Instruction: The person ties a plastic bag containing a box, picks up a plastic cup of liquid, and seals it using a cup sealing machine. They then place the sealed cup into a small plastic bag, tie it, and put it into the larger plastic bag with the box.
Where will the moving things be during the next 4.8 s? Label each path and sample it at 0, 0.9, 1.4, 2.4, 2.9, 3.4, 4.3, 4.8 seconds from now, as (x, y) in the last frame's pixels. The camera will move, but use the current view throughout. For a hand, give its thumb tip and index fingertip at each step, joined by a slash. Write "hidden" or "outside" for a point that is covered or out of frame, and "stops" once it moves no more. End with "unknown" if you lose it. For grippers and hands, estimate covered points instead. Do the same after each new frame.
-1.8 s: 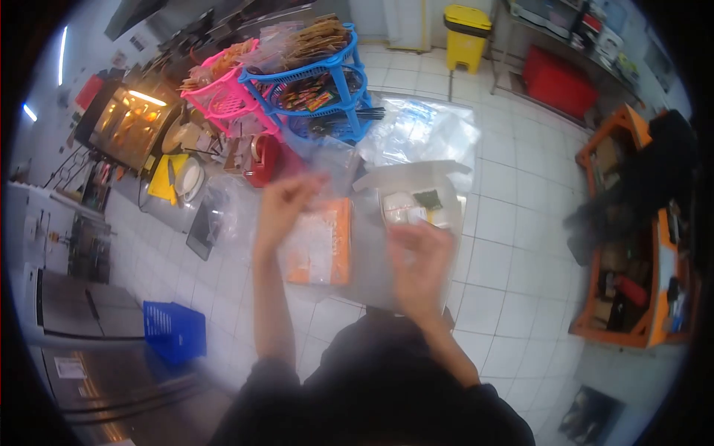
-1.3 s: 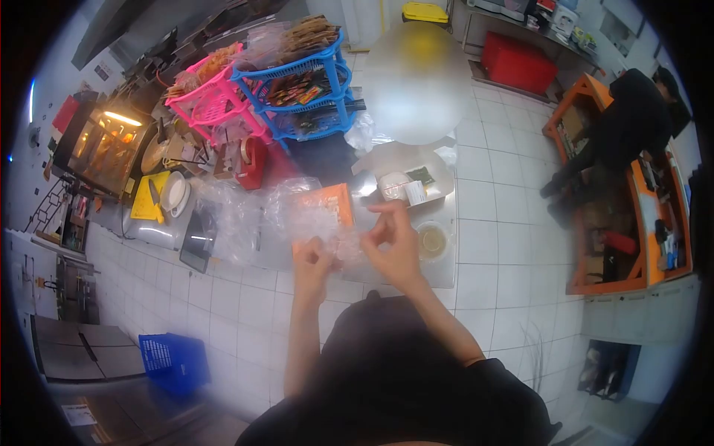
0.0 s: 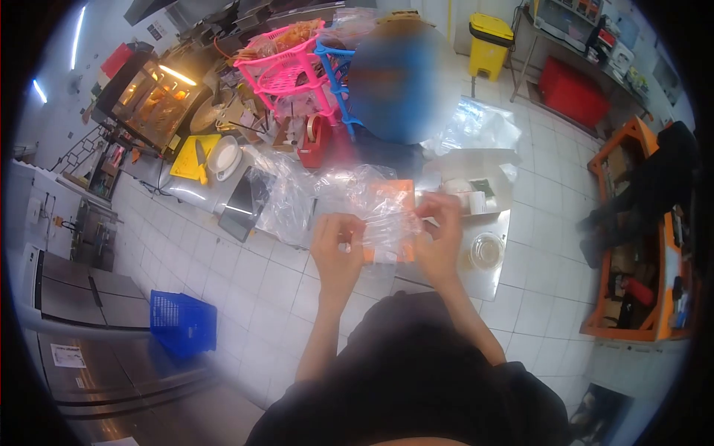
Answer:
small clear plastic bag: (385, 232) (401, 244) (413, 255) (399, 256) (465, 286) (462, 287) (435, 262) (451, 255)
left hand: (359, 229)/(353, 231) (388, 234)/(400, 219) (391, 232)/(395, 225) (388, 251)/(398, 237) (443, 270)/(453, 267) (435, 283)/(432, 277) (380, 234)/(380, 225) (438, 245)/(433, 238)
right hand: (411, 215)/(428, 192) (415, 230)/(434, 192) (423, 246)/(436, 216) (416, 245)/(439, 205) (483, 271)/(518, 233) (481, 277)/(516, 246) (485, 243)/(514, 224) (473, 263)/(490, 227)

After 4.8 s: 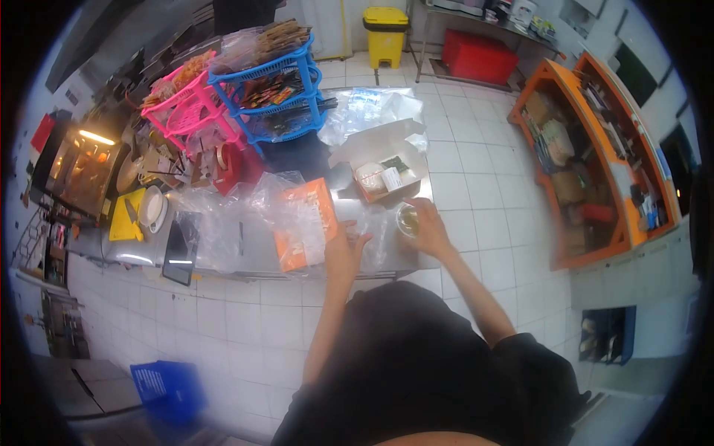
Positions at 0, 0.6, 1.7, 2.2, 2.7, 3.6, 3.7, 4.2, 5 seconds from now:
small clear plastic bag: (377, 234) (391, 246) (404, 232) (414, 218) (412, 218) (399, 209) (398, 218) (395, 224) (402, 224)
left hand: (361, 229)/(354, 224) (373, 230)/(378, 230) (381, 219)/(372, 227) (396, 207)/(383, 191) (385, 195)/(388, 193) (402, 208)/(398, 187) (392, 209)/(387, 190) (375, 238)/(372, 240) (379, 232)/(375, 226)
right hand: (403, 236)/(407, 197) (395, 235)/(402, 193) (431, 204)/(423, 178) (422, 176)/(416, 155) (399, 192)/(403, 163) (390, 203)/(388, 178) (389, 208)/(384, 184) (407, 194)/(410, 175) (401, 202)/(396, 181)

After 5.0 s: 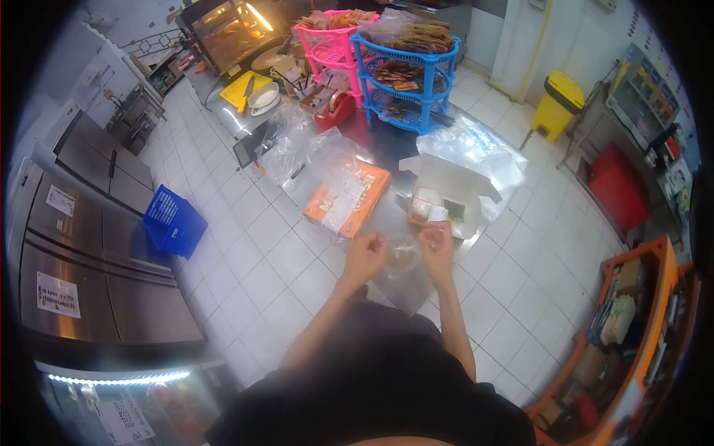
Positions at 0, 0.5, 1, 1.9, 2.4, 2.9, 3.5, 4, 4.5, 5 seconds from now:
small clear plastic bag: (403, 254) (381, 234) (276, 170) (302, 152) (306, 151) (300, 150) (304, 156) (289, 145) (358, 297) (465, 411)
plastic cup of yellowish liquid: (403, 255) hidden hidden hidden hidden hidden hidden (299, 155) (368, 257) (468, 398)
orange box in a clear plastic bag: (347, 196) (347, 196) (347, 196) (352, 201) (366, 212) (365, 206) (364, 216) (351, 196) (379, 264) (493, 399)
left hand: (382, 244)/(384, 237) (382, 232)/(379, 222) (278, 167)/(277, 163) (306, 146)/(311, 135) (305, 144)/(316, 142) (295, 143)/(311, 145) (300, 149)/(314, 149) (288, 148)/(301, 140) (348, 281)/(352, 271) (450, 410)/(447, 403)
right hand: (416, 236)/(428, 218) (387, 233)/(398, 191) (305, 139)/(319, 111) (295, 133)/(312, 110) (297, 77)/(302, 67) (303, 82)/(296, 71) (299, 78)/(294, 68) (317, 93)/(324, 80) (440, 352)/(477, 352) outside

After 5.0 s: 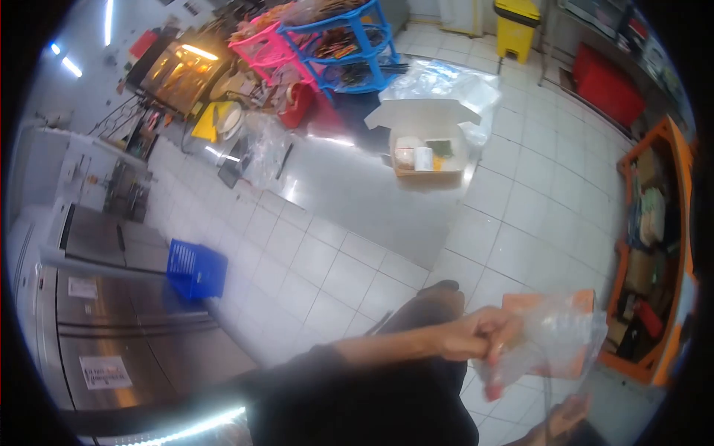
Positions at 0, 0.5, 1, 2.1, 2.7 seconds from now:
small clear plastic bag: (509, 355) (294, 289) (237, 237) (240, 211) (274, 232)
plastic cup of yellowish liquid: (511, 338) (296, 283) (239, 236) hidden hidden
orange box in a clear plastic bag: (548, 333) (333, 264) (252, 216) (230, 212) (268, 240)
large crumpled clear plastic bag: (263, 151) (263, 151) (263, 151) (219, 155) (209, 207)
left hand: (490, 358)/(484, 350) (280, 306)/(280, 314) (224, 249)/(225, 256) (220, 202)/(247, 216) (265, 206)/(282, 227)
right hand: (576, 391)/(589, 387) (380, 189)/(383, 167) (274, 151)/(285, 136) (212, 162)/(211, 134) (202, 196)/(189, 187)

